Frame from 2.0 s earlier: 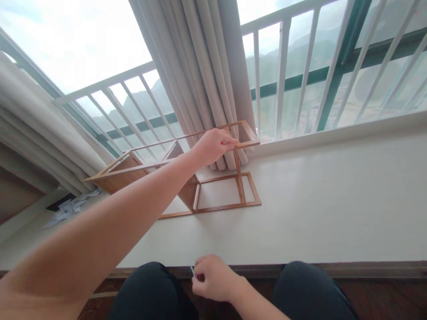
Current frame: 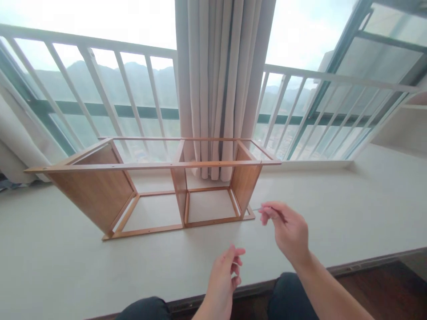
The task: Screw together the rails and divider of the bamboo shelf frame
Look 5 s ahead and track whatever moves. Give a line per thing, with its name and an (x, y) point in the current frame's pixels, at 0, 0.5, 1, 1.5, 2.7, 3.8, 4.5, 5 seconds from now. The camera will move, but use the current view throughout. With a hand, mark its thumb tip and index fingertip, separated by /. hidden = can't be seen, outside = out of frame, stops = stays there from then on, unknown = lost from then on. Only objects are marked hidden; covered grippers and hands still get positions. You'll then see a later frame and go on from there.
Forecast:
small metal hex key: (260, 210) (263, 152) stops
left hand: (237, 245)/(243, 252) (259, 264)/(266, 290) (262, 264)/(267, 293) (263, 267)/(268, 294) (261, 274)/(269, 297) stops
right hand: (266, 208)/(259, 208) (267, 145)/(263, 151) (268, 144)/(263, 152) (268, 146)/(263, 153) (267, 146)/(279, 148) (264, 149)/(266, 154) (267, 150)/(264, 153) (270, 150)/(264, 153)

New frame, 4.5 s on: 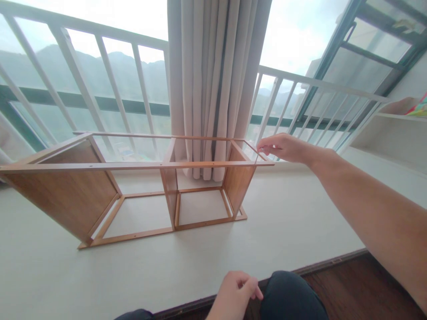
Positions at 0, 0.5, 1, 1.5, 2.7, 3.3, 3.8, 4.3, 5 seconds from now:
right hand: (262, 151)/(259, 154) (264, 152)/(259, 155) (260, 151)/(265, 156) (258, 150)/(270, 155) (260, 150)/(271, 155) (262, 141)/(272, 147) (261, 148)/(266, 154) (260, 151)/(266, 157) (265, 153)/(266, 157)

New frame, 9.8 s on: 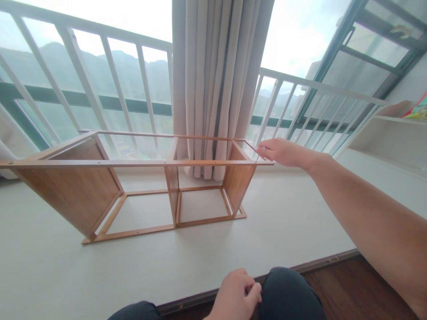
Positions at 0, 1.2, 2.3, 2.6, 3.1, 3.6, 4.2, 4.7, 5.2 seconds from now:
right hand: (258, 150)/(266, 158) (254, 152)/(268, 157) (256, 151)/(264, 158) (255, 149)/(263, 155) (257, 148)/(263, 155) (264, 147)/(260, 154) stops

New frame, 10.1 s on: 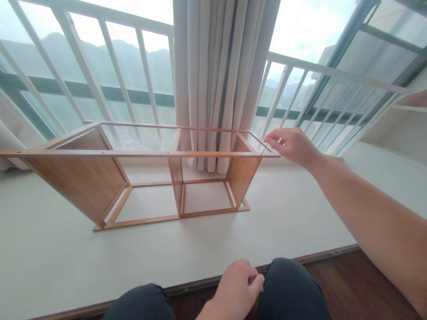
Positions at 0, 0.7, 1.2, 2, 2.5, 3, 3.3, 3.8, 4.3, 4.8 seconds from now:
right hand: (267, 141)/(265, 145) (267, 139)/(281, 146) (270, 140)/(277, 148) (268, 134)/(271, 143) (273, 143)/(264, 145) (276, 145)/(264, 147) (273, 144)/(263, 147) (268, 141)/(279, 149) (270, 142)/(280, 146) (264, 143)/(265, 141)

